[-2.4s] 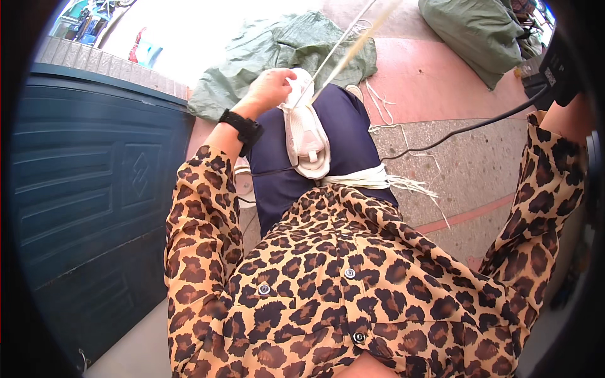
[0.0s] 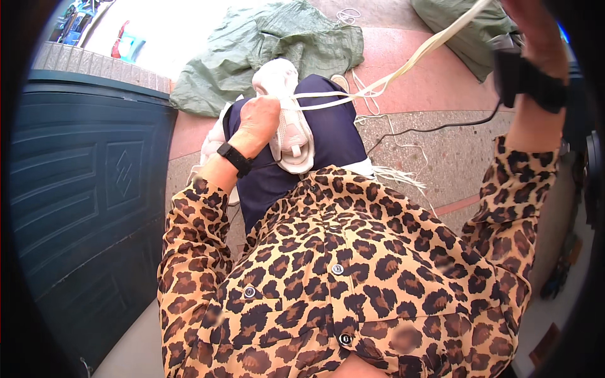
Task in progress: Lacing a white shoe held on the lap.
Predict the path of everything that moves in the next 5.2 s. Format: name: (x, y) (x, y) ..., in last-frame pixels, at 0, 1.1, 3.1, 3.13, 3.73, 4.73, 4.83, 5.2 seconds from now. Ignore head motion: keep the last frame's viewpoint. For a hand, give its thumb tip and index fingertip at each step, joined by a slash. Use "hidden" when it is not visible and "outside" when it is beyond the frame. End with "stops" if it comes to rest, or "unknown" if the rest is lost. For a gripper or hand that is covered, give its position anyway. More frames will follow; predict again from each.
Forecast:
white shoelace: (364, 93) (306, 97) (280, 100) (281, 95) (289, 98) (286, 106) stops
left hand: (270, 110)/(269, 110) (268, 97)/(266, 100) (67, 146)/(71, 152) (64, 172)/(68, 177) (265, 124)/(268, 130) (277, 118)/(265, 119) (284, 126)/(268, 121) (272, 120)/(270, 115)
right hand: outside (303, 118)/(306, 117) (537, 35)/(535, 32) (537, 35)/(535, 32) (307, 106)/(307, 107) (298, 114)/(309, 110) (297, 116)/(310, 109) (307, 108)/(309, 109)

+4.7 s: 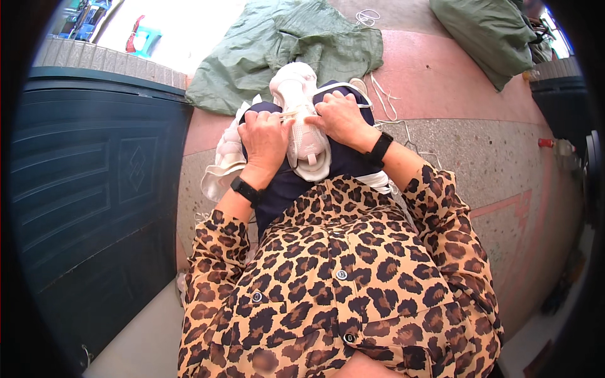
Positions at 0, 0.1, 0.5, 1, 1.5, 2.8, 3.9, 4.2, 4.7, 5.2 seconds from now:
white shoelace: (301, 110) (301, 108) (301, 107) (309, 102) (308, 93) (358, 107) (320, 110) (330, 94) (317, 110) (288, 115)
left hand: (291, 122)/(279, 122) (298, 130)/(282, 124) (287, 124)/(284, 119) (301, 108)/(289, 110) (300, 93)/(293, 92) (279, 106)/(278, 99) (264, 106)/(265, 98) (282, 118)/(284, 110) (241, 105)/(248, 122) (143, 118)/(148, 110)
right hand: (313, 118)/(324, 115) (312, 120)/(325, 114) (323, 113)/(324, 113) (319, 112)/(317, 110) (317, 116)/(314, 113) (535, 47)/(530, 46) (444, 25)/(450, 44) unknown

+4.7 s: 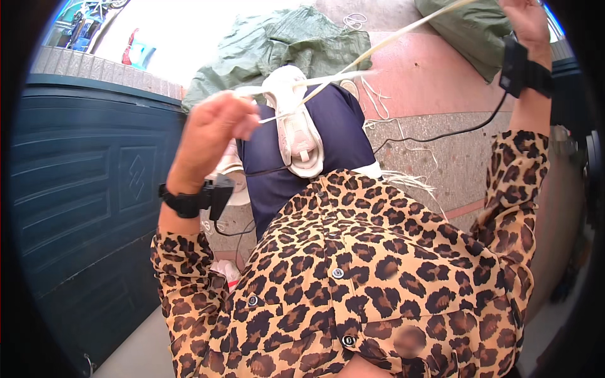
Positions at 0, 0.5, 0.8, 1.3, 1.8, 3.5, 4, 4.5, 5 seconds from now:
white shoelace: (307, 98) (282, 115) (293, 112) (292, 112) (296, 109) (351, 98) (297, 113) (290, 118) (377, 100)
left hand: (234, 97)/(242, 113) (141, 121)/(146, 114) (265, 130)/(267, 128) (273, 132)/(274, 133) (285, 127)/(279, 132) (311, 104)/(308, 103) (269, 116)/(270, 101) (277, 112)/(276, 103) (291, 120)/(293, 121)

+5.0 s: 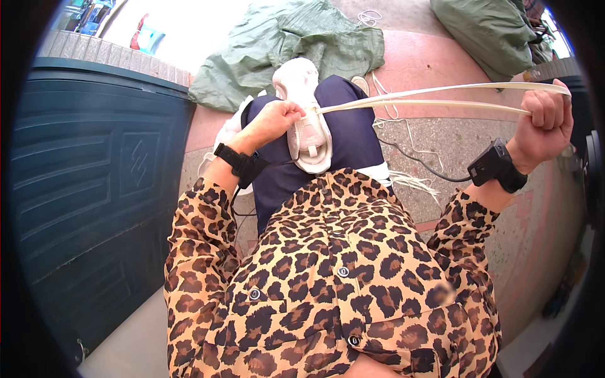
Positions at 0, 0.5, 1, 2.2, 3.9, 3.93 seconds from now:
white shoelace: (388, 100) (376, 98) (285, 115) (304, 107) (303, 99) (302, 100)
left hand: (298, 113)/(300, 115) (296, 123)/(294, 120) (119, 85)/(127, 83) (291, 124)/(287, 123) (222, 36)/(213, 18) (242, 58)/(234, 41)
right hand: (566, 99)/(566, 118) (545, 77)/(544, 89) (341, 102)/(335, 101) (324, 116)/(324, 110) (315, 119)/(312, 118) (315, 119)/(311, 116)

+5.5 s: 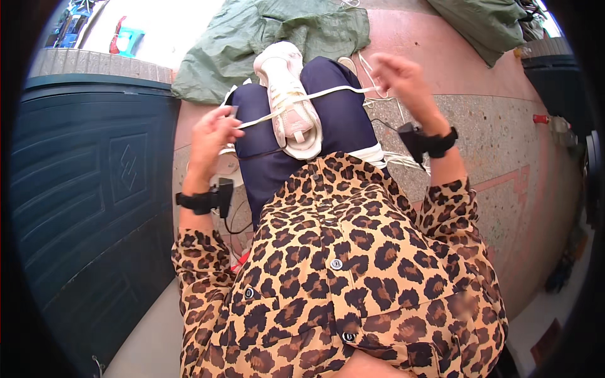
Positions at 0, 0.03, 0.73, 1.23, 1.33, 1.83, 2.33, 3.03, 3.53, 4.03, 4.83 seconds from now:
white shoelace: (292, 101) (292, 102) (291, 101) (290, 99) (290, 100) (294, 95) (310, 72) (318, 92) (289, 101) (275, 109) (302, 113)
left hand: (221, 121)/(221, 112) (246, 121)/(247, 113) (263, 115)/(262, 118) (272, 114)/(269, 114) (274, 117)/(270, 117) (274, 90)/(273, 86) (311, 67)/(304, 51) (271, 89)/(273, 75) (273, 114)/(270, 91) (265, 105)/(260, 88) (252, 74)/(270, 77)
right hand: (387, 64)/(379, 60) (359, 79)/(352, 76) (321, 97)/(320, 97) (311, 100)/(315, 105) (310, 103)/(315, 104) (319, 104)/(316, 98) (312, 106)/(309, 100) unknown

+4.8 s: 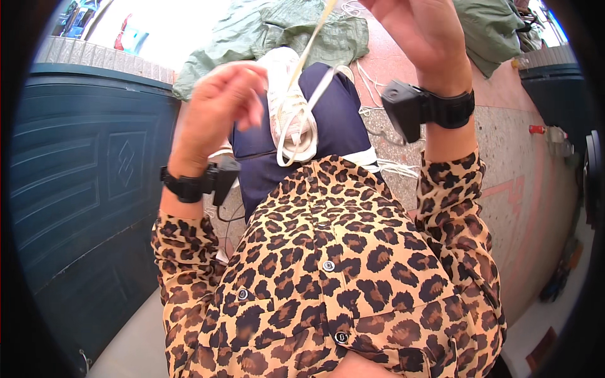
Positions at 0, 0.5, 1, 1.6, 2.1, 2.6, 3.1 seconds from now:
white shoelace: (296, 109) (312, 79) (293, 102) (286, 104) (286, 106) (285, 103) (285, 98)
left hand: (250, 73)/(267, 76) (320, 119)/(308, 117) (141, 72)/(150, 67) (260, 130)/(260, 131) (277, 126)/(272, 127) (271, 131)/(270, 124) (281, 92)/(279, 91)
right hand: outside outside (361, 102)/(361, 102) (312, 104)/(315, 108) (312, 111)/(314, 113) (316, 112)/(310, 107) (289, 89)/(291, 86)

